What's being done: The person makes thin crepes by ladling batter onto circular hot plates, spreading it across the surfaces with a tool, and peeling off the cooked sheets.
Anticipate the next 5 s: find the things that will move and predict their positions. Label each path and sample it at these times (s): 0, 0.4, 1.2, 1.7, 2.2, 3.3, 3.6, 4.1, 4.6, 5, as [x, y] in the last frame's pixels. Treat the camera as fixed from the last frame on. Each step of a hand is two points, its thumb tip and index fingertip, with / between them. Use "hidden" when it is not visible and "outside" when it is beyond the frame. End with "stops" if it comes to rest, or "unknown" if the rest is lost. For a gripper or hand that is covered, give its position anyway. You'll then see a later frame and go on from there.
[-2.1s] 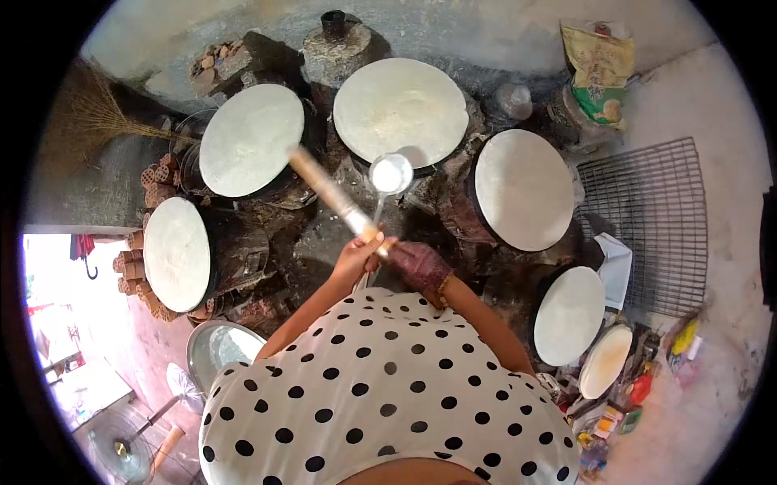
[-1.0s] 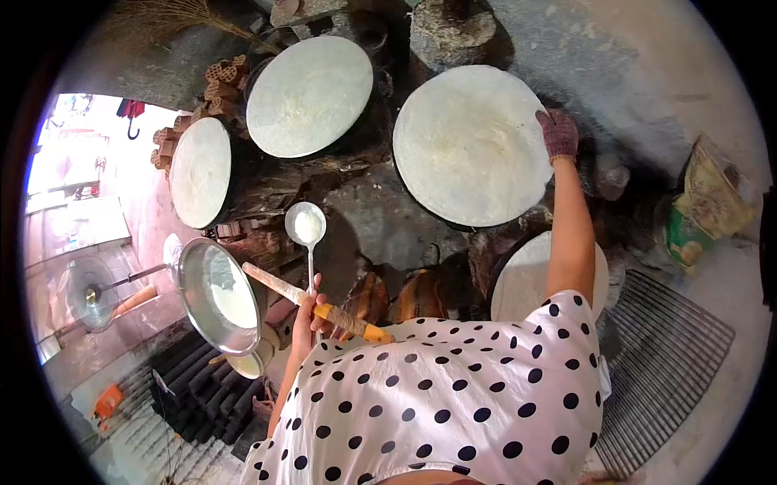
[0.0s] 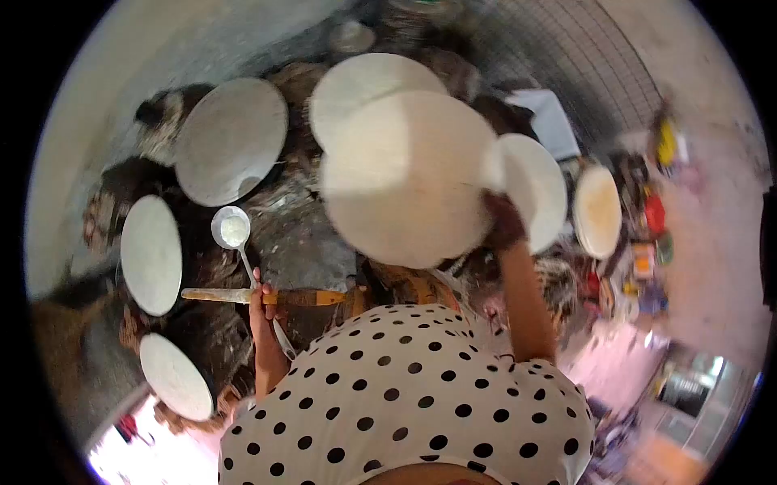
metal ladle: [237, 240] [400, 218] [489, 249] [428, 255] [267, 293] [177, 286] [182, 310] [183, 305] [182, 307] [222, 327]
long wooden spreader: [263, 297] [395, 288] [485, 310] [423, 317] [295, 345] [210, 313] [217, 326] [220, 327] [227, 343] [260, 373]
thin round crepe: [410, 178] [616, 226] [594, 209] stops
dark greasy wiping pad: hidden [524, 310] [524, 310] [519, 305] [450, 272] [233, 80] [170, 194] [275, 76] [266, 167] [300, 272]
left hand: [255, 287]/[258, 272] [392, 275]/[393, 258] [487, 299]/[482, 282] [425, 309]/[420, 291] [293, 340]/[294, 322] [200, 310]/[202, 300] [206, 326]/[208, 318] [209, 327]/[209, 316] [215, 341]/[210, 325] [253, 367]/[248, 348]
right hand: [486, 192]/[484, 183] [641, 239]/[643, 232] [577, 258]/[579, 249] [526, 306]/[534, 311] [469, 273]/[459, 258] [230, 88]/[237, 69] [188, 190]/[179, 193] [274, 85]/[267, 83] [280, 166]/[272, 154] [325, 246]/[314, 245]

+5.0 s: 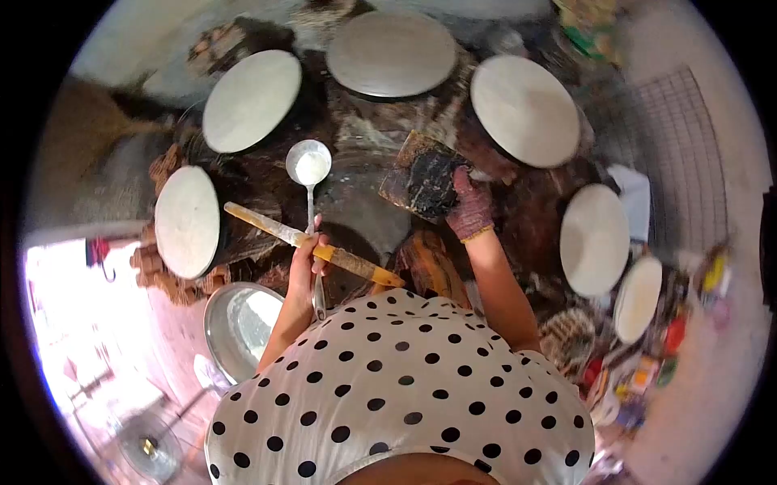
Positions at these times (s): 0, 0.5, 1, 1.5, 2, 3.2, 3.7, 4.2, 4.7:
metal ladle: [310, 178] [424, 240] [399, 283] [287, 384] [268, 363] [203, 483] [240, 431] [230, 432] [219, 350]
long wooden spreader: [313, 246] [394, 304] [381, 338] [318, 351] [284, 356] [220, 437] [237, 407] [233, 394] [275, 322]
dark greasy wiping pad: [425, 176] [520, 316] [539, 360] hidden hidden hidden hidden hidden hidden
left hand: [312, 234]/[317, 217] [392, 293]/[402, 275] [389, 333]/[397, 318] [309, 397]/[312, 392] [280, 377]/[283, 374] outside/[227, 479] [256, 443]/[253, 433] [250, 445]/[248, 434] [245, 380]/[245, 366]
right hand: [456, 170]/[440, 167] [537, 325]/[524, 309] [485, 342]/[475, 334] [345, 361]/[339, 348] [299, 357]/[293, 351] [246, 420]/[226, 429] [263, 394]/[249, 389] [261, 387]/[260, 381] [328, 332]/[307, 320]

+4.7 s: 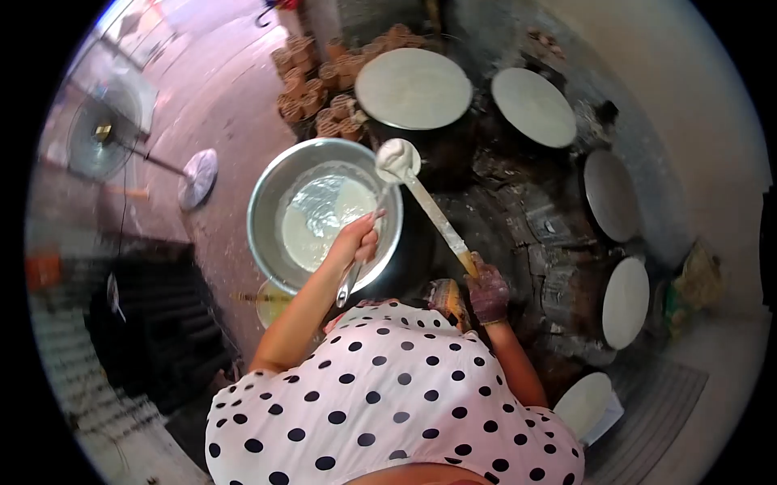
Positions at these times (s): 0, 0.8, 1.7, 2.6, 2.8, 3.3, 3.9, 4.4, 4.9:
metal ladle: [391, 177] [648, 211] [668, 131] [603, 135] [607, 134] [604, 122] [594, 129] [592, 128] [587, 128]
long wooden spreader: [442, 226] [643, 262] [626, 232] [628, 216] [626, 213] [629, 209] [619, 199] [629, 204] [619, 198]
left hand: [370, 221]/[381, 214] [636, 210]/[635, 213] [644, 145]/[649, 136] [588, 142]/[589, 148] [593, 145]/[595, 150] [593, 147]/[594, 153] [585, 155]/[584, 164] stops
right hand: [468, 279]/[475, 256] [626, 293]/[631, 291] [616, 233]/[615, 235] [618, 227]/[616, 229] [615, 225]/[614, 228] [623, 226]/[624, 226] [619, 224]/[621, 221] [630, 224]/[631, 218] [626, 223]/[627, 217]

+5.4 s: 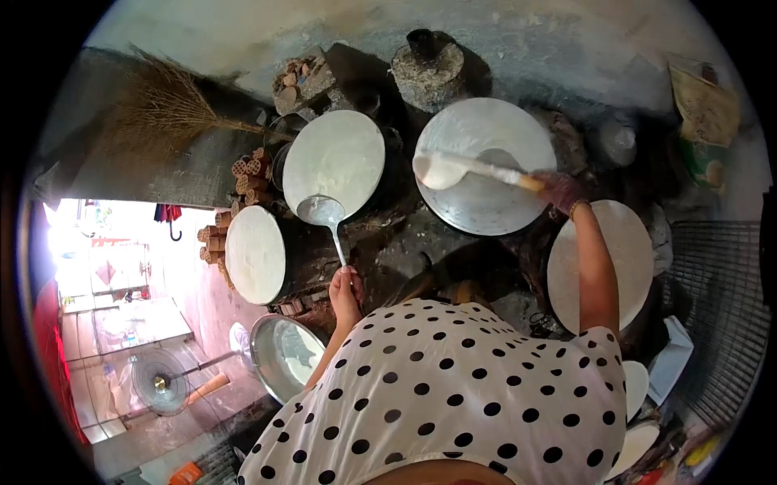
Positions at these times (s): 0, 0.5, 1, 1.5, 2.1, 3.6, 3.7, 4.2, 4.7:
metal ladle: [327, 225] [329, 248] [316, 258] [295, 281] [301, 271] [328, 242] [329, 240] [395, 234] [435, 193]
long wooden spreader: [495, 172] [491, 161] [453, 181] [421, 199] [445, 226] [512, 196] [498, 190] [496, 189] [467, 205]
right hand: [538, 192]/[531, 177] [534, 185]/[531, 168] [457, 229]/[462, 230] [422, 234]/[427, 245] [454, 267]/[451, 277] [508, 245]/[517, 232] [496, 240]/[508, 228] [507, 240]/[513, 226] [465, 263]/[471, 252]

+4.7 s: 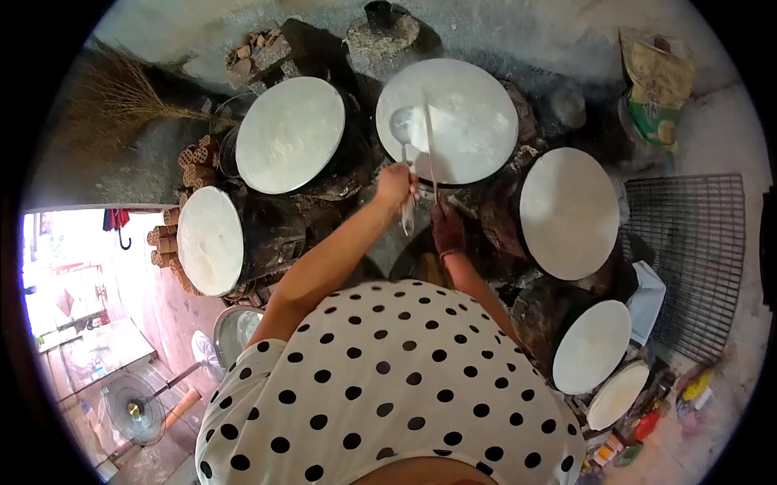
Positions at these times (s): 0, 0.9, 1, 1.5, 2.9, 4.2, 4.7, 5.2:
metal ladle: [406, 139] [263, 297] [255, 320] [216, 351] [192, 358] [203, 371] [181, 360] [398, 350]
long wooden spreader: [432, 158] [419, 174] [341, 177] [227, 166] [188, 178] [135, 229] [254, 212] [643, 404]
thin round crepe: [209, 240] [209, 240] [209, 240] [209, 240] [207, 247] [155, 286] [195, 303] [567, 405]
left hand: [405, 166]/[413, 164] [269, 334]/[279, 324] [263, 349]/[270, 338] [234, 377]/[236, 365] [211, 382]/[214, 370] [217, 390]/[219, 379] [208, 392]/[207, 378] [360, 385]/[376, 373]
right hand: [435, 216]/[440, 205] [411, 206]/[424, 189] [358, 211]/[372, 190] [235, 191]/[251, 187] [204, 184]/[213, 175] [154, 228]/[157, 214] [270, 251]/[279, 253] [598, 422]/[602, 421]

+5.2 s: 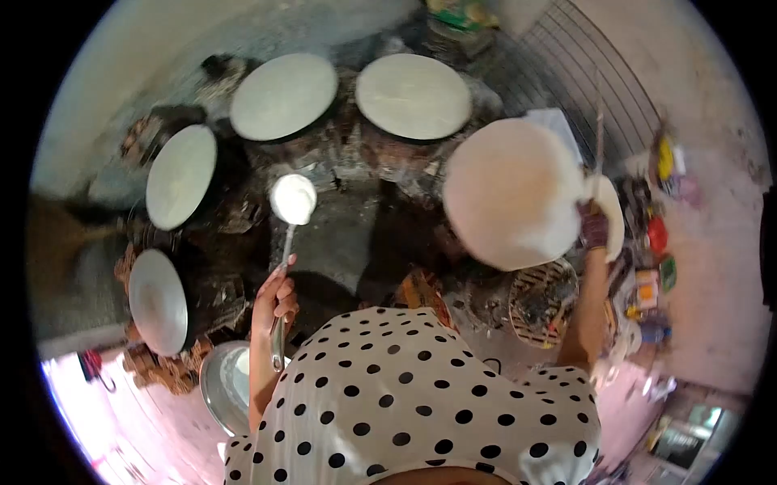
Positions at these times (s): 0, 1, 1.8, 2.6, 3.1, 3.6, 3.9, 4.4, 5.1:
metal ladle: [291, 216] [498, 189] [195, 309] [128, 278] [116, 310] [170, 387] [233, 410] [279, 422] [279, 422]
long wooden spreader: [599, 158] [590, 208] [291, 210] [150, 249] [146, 270] [140, 282] [146, 293] [141, 301] [143, 288]
thin round crepe: [512, 194] [616, 214] [565, 211] hidden hidden hidden hidden hidden hidden
left hand: [280, 275]/[291, 259] [483, 226]/[490, 222] [217, 347]/[220, 336] [137, 293]/[141, 290] [136, 324]/[128, 321] [193, 392]/[193, 386] [251, 408]/[251, 401] [298, 415]/[299, 412] [299, 412]/[300, 409]
right hand: [579, 210]/[584, 208] [589, 247]/[592, 246] [330, 229]/[324, 217] [172, 233]/[159, 229] [165, 271]/[162, 261] [160, 284]/[158, 275] [159, 297]/[156, 288] [154, 293]/[151, 287] [156, 281]/[151, 276]

